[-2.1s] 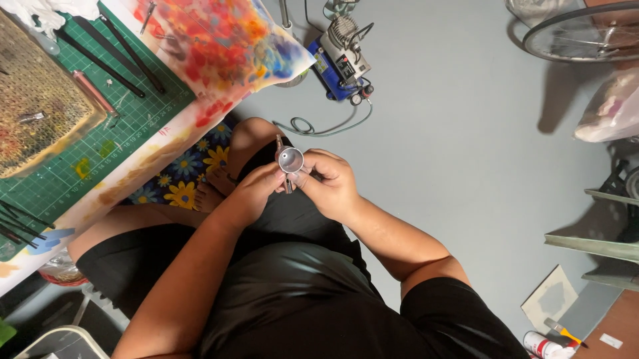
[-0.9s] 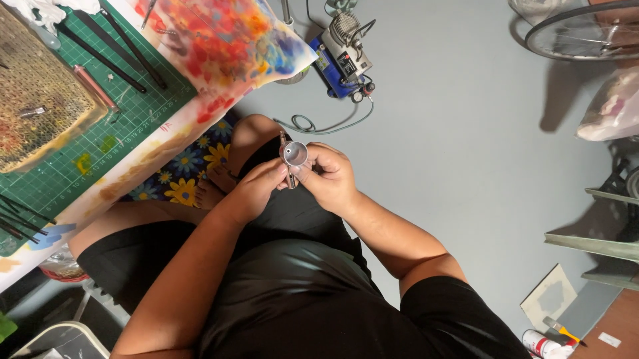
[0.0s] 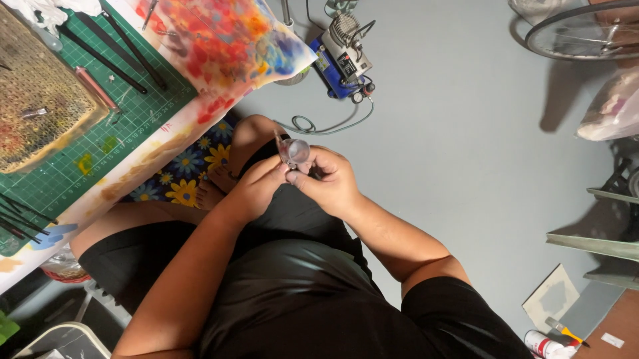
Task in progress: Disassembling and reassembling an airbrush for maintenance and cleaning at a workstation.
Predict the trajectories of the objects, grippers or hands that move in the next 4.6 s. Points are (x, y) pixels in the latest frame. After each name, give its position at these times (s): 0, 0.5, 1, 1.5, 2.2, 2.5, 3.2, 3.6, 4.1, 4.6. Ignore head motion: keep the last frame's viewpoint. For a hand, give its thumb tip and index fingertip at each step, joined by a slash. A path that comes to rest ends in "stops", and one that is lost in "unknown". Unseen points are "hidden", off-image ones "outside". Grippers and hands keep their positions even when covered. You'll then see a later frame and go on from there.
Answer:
silver airbrush with paint cup: (295, 155) (287, 160) (253, 149) (262, 170) (272, 175) (276, 178) (283, 174) (280, 170) (280, 172) (283, 177)
small metal airbrush trigger: hidden hidden (305, 173) (304, 176) (305, 190) hidden hidden hidden hidden hidden
left hand: (290, 159)/(303, 177) (287, 172)/(284, 181) (284, 173)/(278, 162) (292, 174)/(292, 169) (288, 170)/(294, 181) (283, 171)/(292, 164) (287, 172)/(297, 177) (285, 170)/(295, 177) (282, 166)/(294, 177) (283, 171)/(298, 172)
right hand: (287, 175)/(297, 172) (287, 177)/(296, 178) (298, 177)/(303, 165) (298, 183)/(302, 172) (297, 189)/(298, 182) (288, 192)/(290, 184) (292, 187)/(300, 187) (291, 182)/(289, 179) (293, 185)/(291, 183) (295, 187)/(294, 187)

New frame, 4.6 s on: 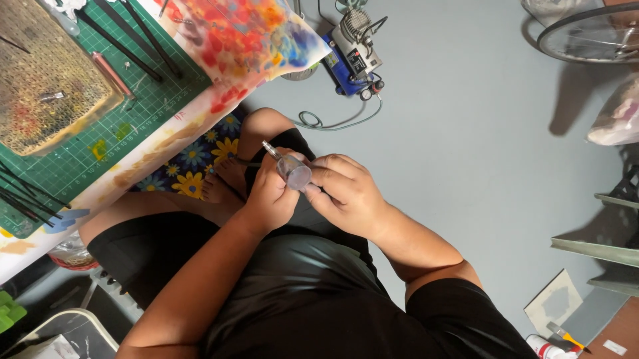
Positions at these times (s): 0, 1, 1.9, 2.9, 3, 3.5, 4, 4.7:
silver airbrush with paint cup: (293, 171) (297, 174) (298, 172) (297, 171) (298, 173) (306, 178) (312, 177) (315, 182)
left hand: (293, 164)/(307, 166) (304, 172)/(315, 173) (301, 172)/(313, 172) (304, 171)/(318, 171) (305, 171)/(319, 171) (304, 173)/(320, 160) (313, 174)/(331, 165) (313, 178)/(335, 170)
right hand: (305, 181)/(304, 180) (316, 177)/(313, 178) (314, 176)/(311, 176) (313, 178)/(320, 182) (314, 180)/(321, 184) (320, 182)/(326, 189) (325, 190)/(327, 191) (326, 196)/(327, 191)

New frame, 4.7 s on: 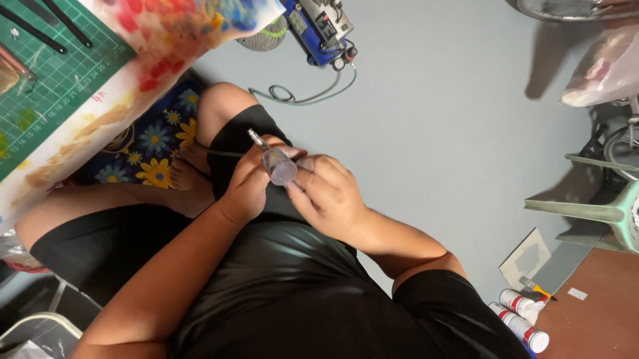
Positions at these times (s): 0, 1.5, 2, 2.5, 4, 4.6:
silver airbrush with paint cup: (278, 166) (280, 161) (282, 160) (295, 160) (268, 142) (245, 140)
left hand: (276, 161)/(300, 150) (274, 158)/(296, 156) (273, 158)/(286, 166) (279, 152)/(299, 155) (260, 149)/(282, 147) (242, 148)/(262, 161)
right hand: (289, 180)/(290, 174) (288, 173)/(289, 174) (288, 171)/(288, 174) (298, 169)/(305, 179) (270, 154)/(275, 162) (251, 144)/(246, 145)

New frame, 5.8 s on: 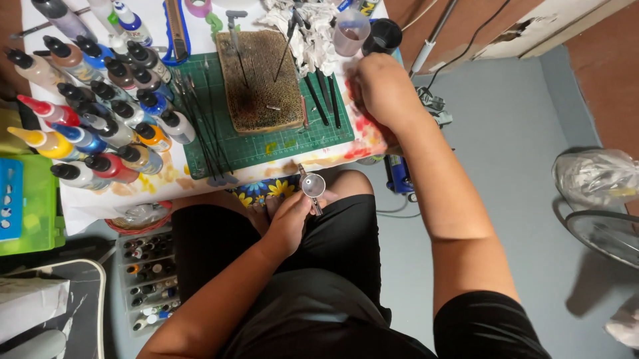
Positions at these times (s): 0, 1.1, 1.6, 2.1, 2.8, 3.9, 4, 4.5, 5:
silver airbrush with paint cup: (312, 187) (341, 190) (338, 190) (340, 196) (339, 206) (335, 230) (332, 227) (328, 211) (329, 208)
thin metal needle guide rod: hidden (385, 218) (378, 222) (364, 233) (360, 238) (355, 240) (354, 236) (346, 227) (346, 227)
left hand: (310, 196)/(334, 195) (334, 205)/(361, 202) (332, 206)/(359, 202) (337, 208)/(358, 215) (335, 212)/(360, 210) (331, 221)/(348, 224) (334, 214)/(346, 224) (329, 210)/(341, 219) (340, 220)/(343, 222)
right hand: (370, 87)/(370, 88) (391, 218)/(384, 214) (384, 221)/(376, 217) (369, 232)/(365, 224) (362, 242)/(361, 233) (349, 237)/(352, 231) (348, 235)/(350, 229) (345, 230)/(348, 223) (349, 231)/(349, 224)

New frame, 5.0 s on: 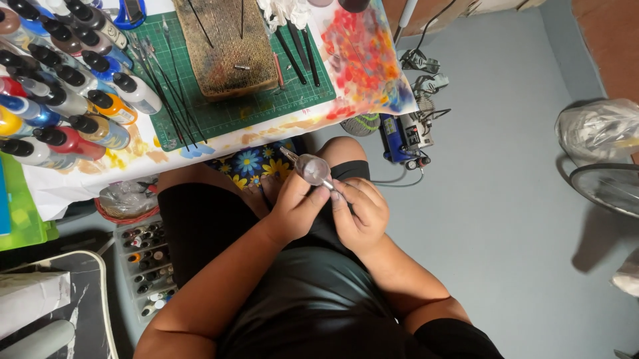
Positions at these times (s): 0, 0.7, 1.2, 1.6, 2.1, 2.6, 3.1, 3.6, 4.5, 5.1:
silver airbrush with paint cup: (313, 170) (325, 180) (330, 181) (326, 190) (325, 191) (329, 188) stops
thin metal needle guide rod: (330, 186) (367, 195) (354, 200) (345, 204) (345, 202) (343, 203) (341, 203) hidden hidden hidden
left hand: (324, 181)/(328, 183) (340, 197)/(330, 189) (330, 190)/(318, 198) (328, 197)/(333, 195) (334, 205)/(333, 196) (335, 204)/(334, 198) (334, 200)/(334, 195) (334, 199)/(334, 189) stops
right hand: (335, 191)/(334, 184) (357, 191)/(348, 180) (331, 192)/(336, 189) (334, 202)/(338, 195) (339, 202)/(344, 197) (337, 200)/(340, 194) (336, 199)/(337, 196) (334, 195)/(333, 191) stops

